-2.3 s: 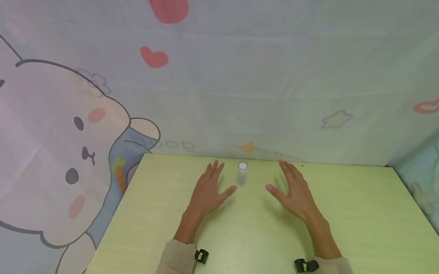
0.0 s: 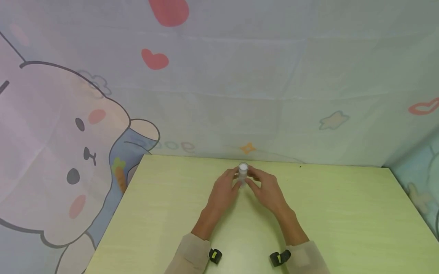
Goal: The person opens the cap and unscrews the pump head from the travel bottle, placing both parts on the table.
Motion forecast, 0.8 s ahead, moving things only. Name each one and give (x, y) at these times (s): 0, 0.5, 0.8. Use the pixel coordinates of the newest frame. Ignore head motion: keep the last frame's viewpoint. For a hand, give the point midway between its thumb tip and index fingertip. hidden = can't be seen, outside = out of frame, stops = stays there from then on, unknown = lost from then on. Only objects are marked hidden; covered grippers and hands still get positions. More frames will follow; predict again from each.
small translucent travel bottle: (243, 178) (247, 184) (251, 190)
clear plastic cap: (244, 168) (249, 172) (252, 178)
white pump head: (244, 169) (249, 172) (252, 178)
left hand: (238, 173) (243, 175) (246, 179)
right hand: (243, 171) (248, 175) (251, 182)

